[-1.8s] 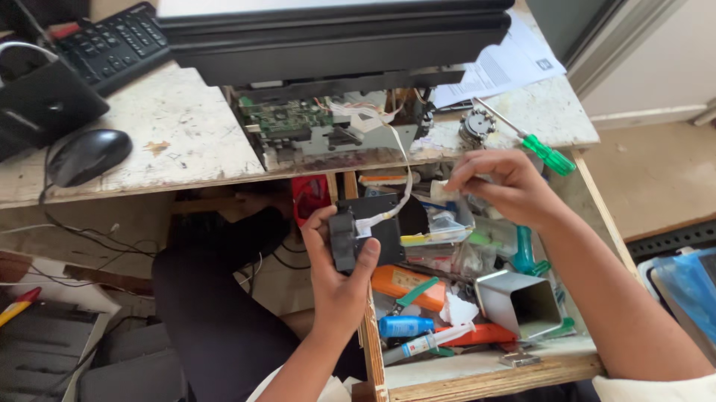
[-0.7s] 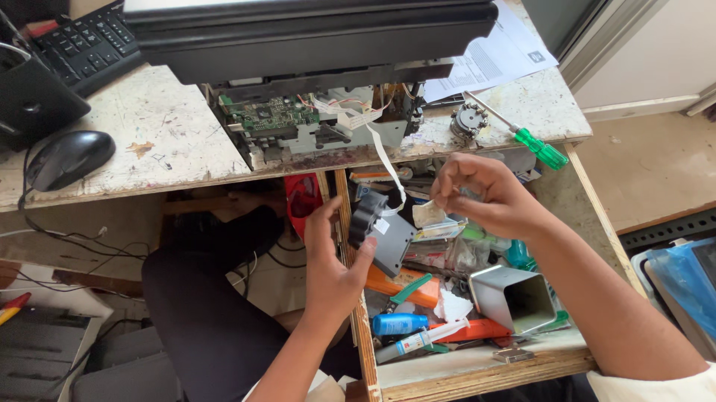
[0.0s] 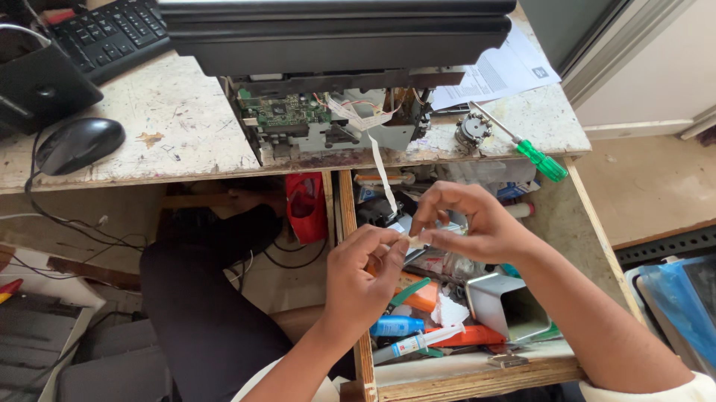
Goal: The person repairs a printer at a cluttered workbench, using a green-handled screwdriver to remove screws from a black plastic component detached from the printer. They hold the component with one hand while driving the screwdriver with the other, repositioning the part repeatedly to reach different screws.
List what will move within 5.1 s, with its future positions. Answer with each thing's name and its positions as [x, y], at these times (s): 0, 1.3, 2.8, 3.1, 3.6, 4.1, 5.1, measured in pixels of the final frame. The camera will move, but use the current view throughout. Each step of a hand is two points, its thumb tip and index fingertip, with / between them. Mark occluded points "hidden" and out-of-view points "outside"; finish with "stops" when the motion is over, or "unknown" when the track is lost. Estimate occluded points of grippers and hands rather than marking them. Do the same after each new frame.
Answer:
black plastic component with white label and ribbon cable: [392, 226] [392, 226] [392, 226] [392, 226] [392, 226] [392, 226] [397, 239]
small beige piece of tape: [413, 240] [417, 234] [496, 152] [493, 154] hidden hidden [570, 147]
left hand: [405, 246]/[405, 241] [413, 292]/[406, 289] [429, 308]/[412, 301] [430, 303]/[408, 296] [430, 303]/[411, 296] [430, 300]/[414, 297] [392, 281]/[405, 258]
right hand: [423, 239]/[425, 226] [414, 210]/[412, 223] [501, 135]/[508, 136] [505, 133]/[502, 126] [567, 121]/[573, 111] [522, 152]/[505, 149] [437, 265]/[434, 253]

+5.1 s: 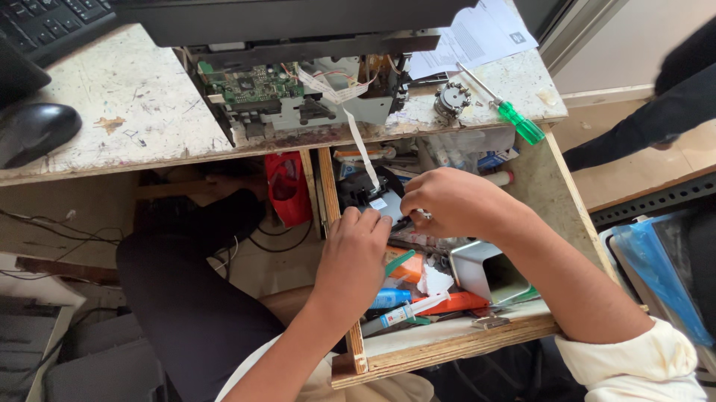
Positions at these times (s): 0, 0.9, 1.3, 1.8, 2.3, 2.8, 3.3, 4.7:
green-handled screwdriver: [507, 112] [507, 114] [559, 63] [478, 132] [446, 145] [445, 149] [437, 157] [436, 153]
right hand: [419, 229]/[416, 218] [514, 146]/[526, 116] [581, 68]/[595, 49] [505, 100]/[516, 57] [464, 119]/[467, 77] [452, 127]/[456, 85] [439, 143]/[445, 99] [440, 148]/[446, 91]

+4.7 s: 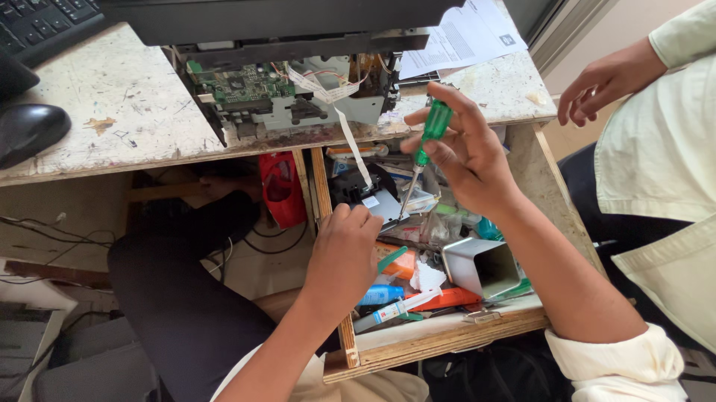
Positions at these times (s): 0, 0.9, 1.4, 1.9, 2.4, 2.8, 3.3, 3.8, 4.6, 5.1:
black plastic component with white label and ribbon cable: [374, 204] [370, 201] [366, 202] stops
green-handled screwdriver: [424, 150] [412, 199] [407, 203] [408, 202] [414, 201] [418, 202] stops
left hand: [368, 247]/[379, 227] [363, 243]/[376, 225] [363, 240]/[375, 225] [361, 242]/[370, 227] [362, 242]/[371, 225] [359, 240]/[370, 217] [354, 239]/[367, 212] [358, 240]/[370, 215] stops
right hand: [430, 145]/[434, 89] [396, 217]/[406, 196] [409, 218]/[402, 202] [414, 213]/[391, 207] [422, 212]/[394, 209] [426, 216]/[398, 210] [424, 213]/[398, 208] [423, 215]/[400, 211] [416, 217]/[400, 209] [417, 217]/[402, 211]

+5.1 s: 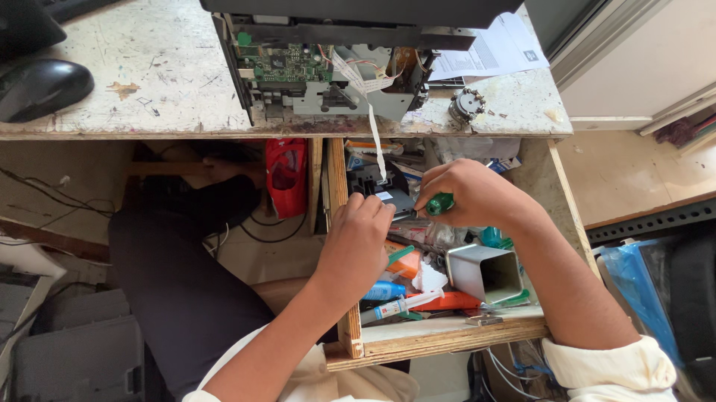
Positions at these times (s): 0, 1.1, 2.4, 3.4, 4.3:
green-handled screwdriver: [441, 204] [517, 119] [496, 123] [495, 125] [489, 121]
right hand: [434, 220]/[421, 211] [486, 106]/[499, 102] [475, 113]/[477, 98] [469, 110]/[478, 101] [469, 109]/[473, 98]

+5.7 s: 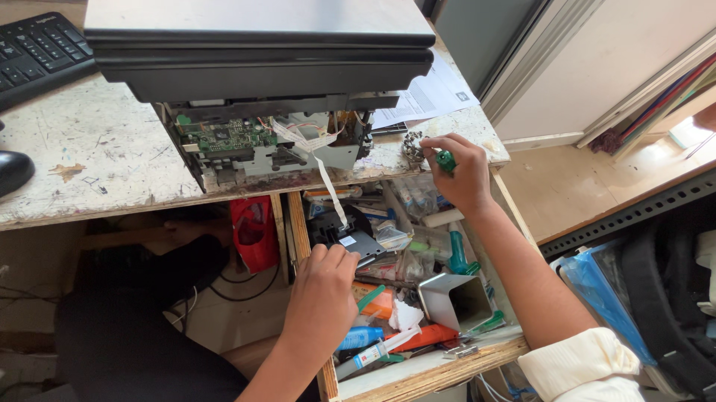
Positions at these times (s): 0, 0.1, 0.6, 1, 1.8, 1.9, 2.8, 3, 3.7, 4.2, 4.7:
black plastic component with white label and ribbon cable: [348, 241] [348, 241] [346, 243] [347, 244] [348, 244] [348, 244] [348, 244] [349, 245] [351, 245] [357, 255] [358, 256]
green-handled screwdriver: [446, 162] [445, 163] [443, 165] [444, 166] [398, 233] [397, 234] [395, 230] [395, 228] [384, 219] [389, 237] [392, 241]
left hand: [343, 280]/[357, 257] [343, 281]/[357, 257] [344, 281]/[356, 258] [344, 281]/[356, 258] [346, 287]/[357, 257] [345, 288]/[356, 258] [344, 286]/[357, 258] [344, 286]/[358, 259] [350, 284]/[362, 256] [355, 301]/[365, 265] [354, 292]/[361, 262]
right hand: [426, 152]/[422, 144] [421, 155]/[423, 146] [418, 158]/[421, 152] [417, 163]/[416, 155] [388, 259]/[382, 249] [390, 260]/[380, 248] [381, 253]/[382, 243] [382, 250]/[379, 240] [390, 231]/[366, 211] [394, 249]/[370, 230] [395, 254]/[370, 238]

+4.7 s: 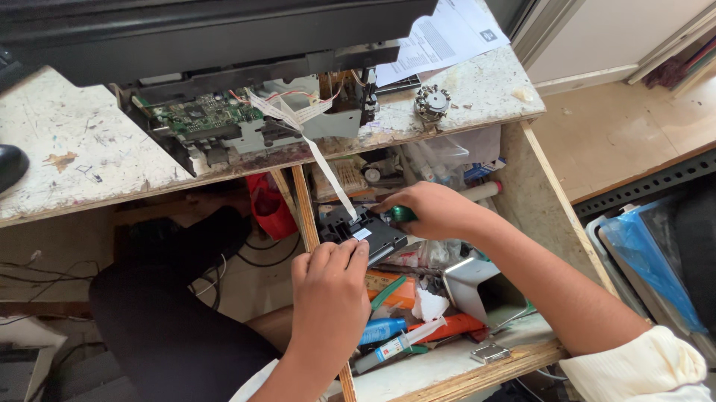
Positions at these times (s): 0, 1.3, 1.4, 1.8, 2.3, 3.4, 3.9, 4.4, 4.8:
black plastic component with white label and ribbon cable: [362, 234] [359, 238] [359, 238] [358, 239] [355, 241] [352, 240] [348, 235] stops
green-handled screwdriver: [402, 214] [406, 174] [406, 173] [430, 165] [442, 178] [415, 220] [398, 225] [401, 219] [401, 218]
left hand: [357, 275]/[363, 244] [351, 279]/[360, 250] [351, 279]/[360, 250] [352, 282]/[366, 245] [348, 284]/[368, 244] [352, 283]/[373, 247] [354, 286]/[365, 262] [353, 278]/[364, 250] [349, 283]/[370, 250]
right hand: [405, 228]/[378, 212] [393, 187]/[404, 165] [393, 188]/[404, 166] [428, 161]/[447, 140] [458, 161]/[475, 136] [387, 241]/[388, 231] [371, 247]/[372, 238] [367, 244]/[367, 225] [370, 246]/[376, 232]

